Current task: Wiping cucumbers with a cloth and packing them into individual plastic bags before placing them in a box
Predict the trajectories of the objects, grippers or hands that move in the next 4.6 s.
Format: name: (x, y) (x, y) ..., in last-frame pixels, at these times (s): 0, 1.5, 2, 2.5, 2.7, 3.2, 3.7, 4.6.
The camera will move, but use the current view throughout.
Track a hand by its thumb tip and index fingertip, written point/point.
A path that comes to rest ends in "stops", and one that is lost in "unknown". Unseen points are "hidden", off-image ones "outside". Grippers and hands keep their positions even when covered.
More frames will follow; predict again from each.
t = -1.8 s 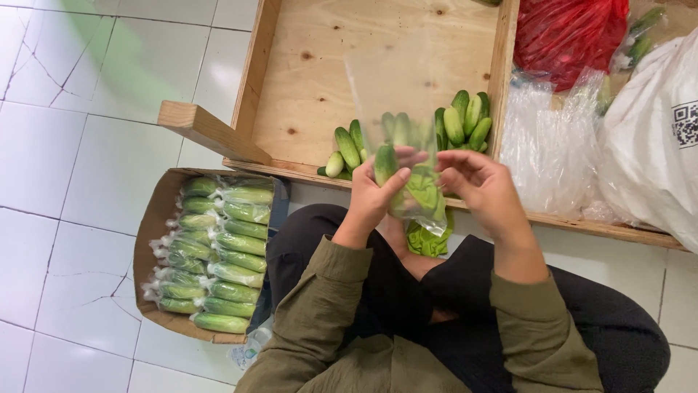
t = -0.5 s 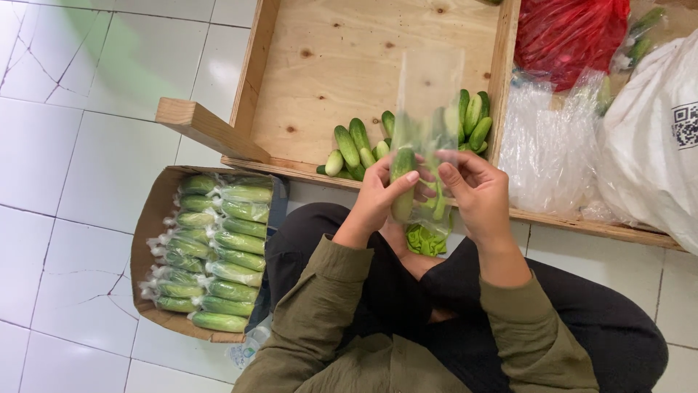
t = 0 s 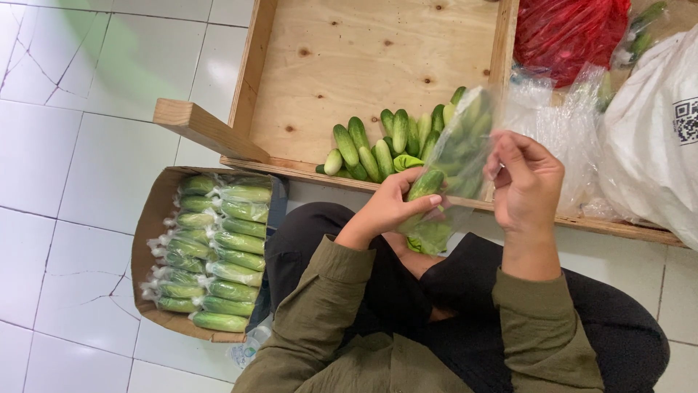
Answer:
green cucumber: (421, 196) (395, 177) (397, 176) (395, 175) (393, 176) (398, 176) (398, 173) (415, 195)
clear plastic bag: (453, 169) (409, 131) (407, 129) (397, 130) (395, 130) (391, 130) (391, 134) (438, 153)
left hand: (444, 204)/(448, 182) (407, 165)/(407, 150) (408, 167)/(409, 145) (405, 163)/(403, 145) (403, 164)/(404, 142) (395, 155)/(398, 142) (375, 156)/(407, 140) (412, 172)/(434, 191)
right hand: (502, 139)/(501, 138) (430, 170)/(435, 159) (429, 169)/(431, 165) (420, 176)/(422, 169) (424, 175)/(422, 165) (409, 180)/(409, 169) (392, 188)/(402, 175) (409, 185)/(415, 145)

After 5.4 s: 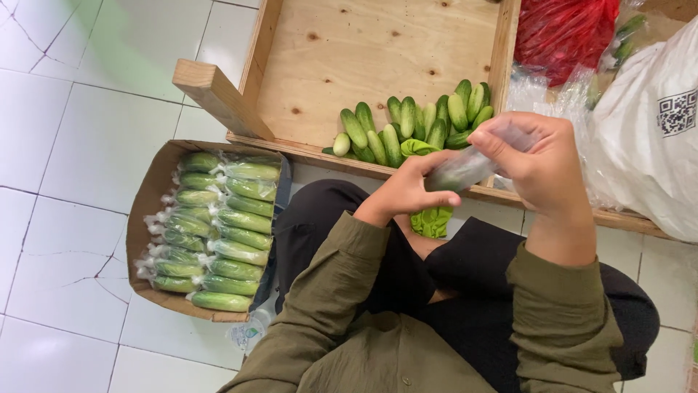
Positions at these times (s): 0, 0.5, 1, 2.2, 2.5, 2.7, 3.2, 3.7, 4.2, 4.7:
green cucumber: (443, 182) (453, 198) (451, 202) hidden hidden hidden (434, 192) (513, 257) (454, 235) (415, 220)
clear plastic bag: (474, 164) (482, 196) (484, 207) (474, 193) (478, 195) (473, 194) (459, 194) (508, 253) (422, 167) (430, 168)
left hand: (461, 202)/(468, 161) (479, 222)/(475, 190) (471, 226)/(470, 204) (452, 190)/(446, 191) (455, 195)/(452, 195) (454, 186)/(449, 192) (455, 195)/(439, 193) (486, 234)/(482, 223) (432, 164)/(424, 163) (439, 170)/(429, 169)
right hand: (471, 135)/(473, 141) (497, 185)/(499, 187) (527, 208)/(523, 203) (509, 192)/(508, 197) (515, 191)/(530, 160) (507, 197)/(495, 186) (489, 203)/(481, 192) (463, 204)/(469, 196) (410, 182)/(410, 180) (428, 183)/(436, 178)

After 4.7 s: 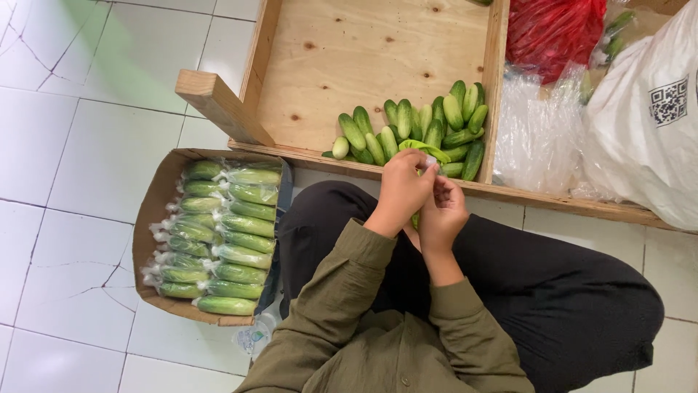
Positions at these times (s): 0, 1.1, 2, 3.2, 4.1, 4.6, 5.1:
green cucumber: (416, 218) (436, 209) (416, 206) (420, 191) (429, 196) stops
clear plastic bag: (429, 166) (444, 206) (416, 201) (427, 179) (430, 183) (431, 186) (431, 189)
left hand: (437, 168)/(428, 167) (459, 194)/(451, 184) (427, 189)/(419, 182) (429, 177)/(431, 169) (432, 178)/(436, 170) (435, 178)/(436, 185) (438, 183)/(435, 191)
right hand: (426, 181)/(434, 175) (466, 189)/(465, 188) (431, 185)/(429, 184) (432, 175)/(434, 170) (435, 175)/(434, 167) (437, 177)/(438, 173) (442, 178)/(442, 178)

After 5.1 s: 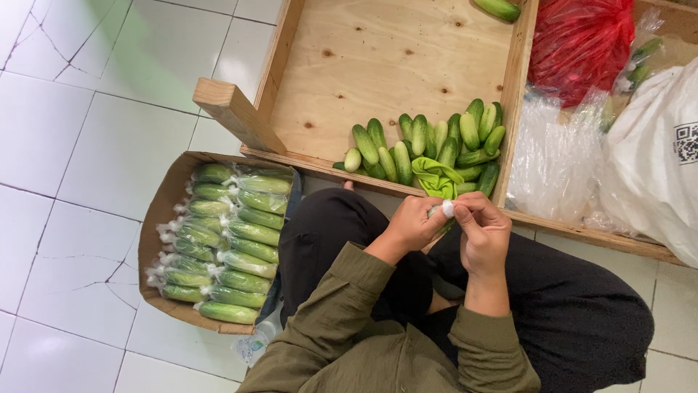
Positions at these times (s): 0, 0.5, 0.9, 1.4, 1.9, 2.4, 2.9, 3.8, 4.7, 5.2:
green cucumber: (441, 221) (443, 220) (437, 220) (409, 222) (279, 219) (255, 190) (257, 166) (268, 169) stops
clear plastic bag: (444, 213) (446, 212) (437, 220) (412, 213) (277, 217) (252, 188) (253, 165) (264, 170) stops
left hand: (452, 208)/(448, 214) (445, 208)/(455, 201) (442, 197)/(456, 195) (417, 181)/(435, 202) (230, 198)/(268, 197) (210, 228)/(216, 226) (282, 188)/(277, 179) (283, 195)/(277, 187) (281, 199)/(277, 186) (389, 163)/(393, 155)
right hand: (457, 203)/(456, 203) (457, 198)/(457, 202) (445, 192)/(447, 200) (434, 165)/(435, 169) (301, 245)/(291, 204) (265, 211)/(266, 189) (271, 179)/(270, 161) (289, 185)/(292, 180) (371, 190)/(365, 186) (452, 197)/(453, 190)

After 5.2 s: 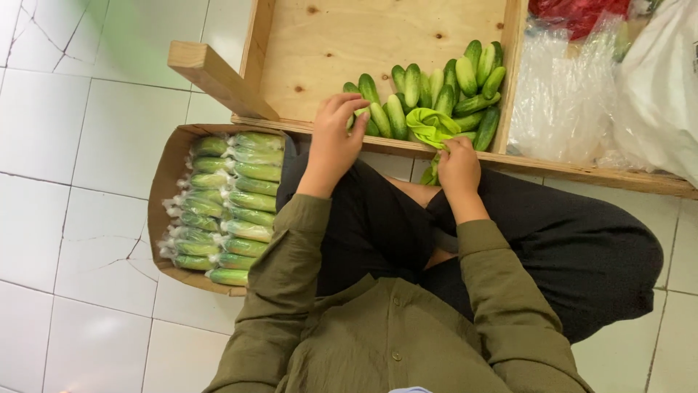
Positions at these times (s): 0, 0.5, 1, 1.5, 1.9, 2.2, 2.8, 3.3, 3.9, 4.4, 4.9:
lime green cloth: (434, 130) (485, 138) (448, 148) (439, 149) (471, 129) (438, 134) (442, 145) (449, 138) (464, 133) (502, 114) (486, 118)
green cucumber: hidden hidden hidden hidden (430, 119) (428, 125) (430, 127) (446, 132) (459, 152) (477, 132) (471, 126)
left hand: (367, 115)/(369, 105) (403, 114)/(405, 96) (403, 111)/(418, 96) (414, 87)/(416, 74) (410, 83)/(433, 90) (418, 94)/(439, 105) (416, 98)/(437, 109) (437, 102)/(459, 85) (452, 109)/(476, 91) (454, 110)/(454, 116) (470, 113)/(475, 101)
right hand: (444, 150)/(445, 142) (481, 126)/(502, 131) (445, 132)/(456, 138) (433, 135)/(442, 141) (494, 114)/(480, 115) (440, 136)/(438, 119) (450, 133)/(446, 122) (448, 131)/(454, 119) (460, 122)/(467, 118) (532, 102)/(514, 110) (503, 111)/(495, 106)

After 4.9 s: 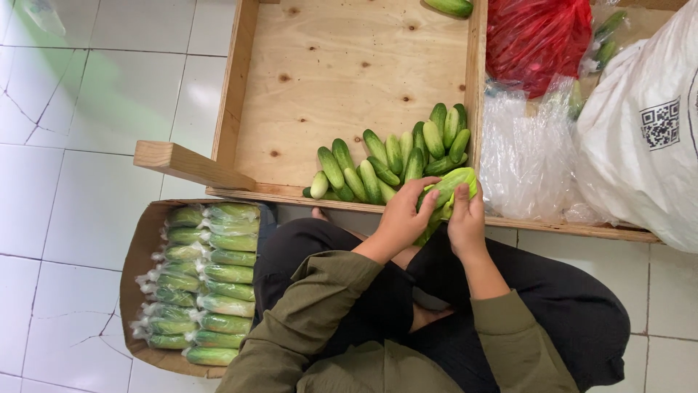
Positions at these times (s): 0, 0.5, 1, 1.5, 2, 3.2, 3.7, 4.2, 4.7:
lime green cloth: (455, 188) (463, 186) (448, 187) (447, 184) (426, 199) (436, 190) (434, 195) (447, 208) (431, 210)
green cucumber: (440, 200) (449, 206) (434, 196) (436, 199) (417, 176) (447, 199) (446, 200) (443, 200) (453, 197)
left hand: (436, 192)/(441, 178) (460, 223)/(458, 189) (430, 188)/(434, 179) (435, 191)/(443, 177) (404, 174)/(408, 165) (427, 188)/(434, 202) (429, 191)/(432, 213) (430, 186)/(422, 219) (424, 173)/(404, 195)
right hand: (469, 184)/(462, 176) (479, 178)/(466, 188) (441, 199)/(461, 170) (459, 195)/(473, 166) (416, 212)/(415, 184) (445, 197)/(444, 183) (442, 194)/(441, 191) (462, 192)/(437, 200) (444, 186)/(438, 192)

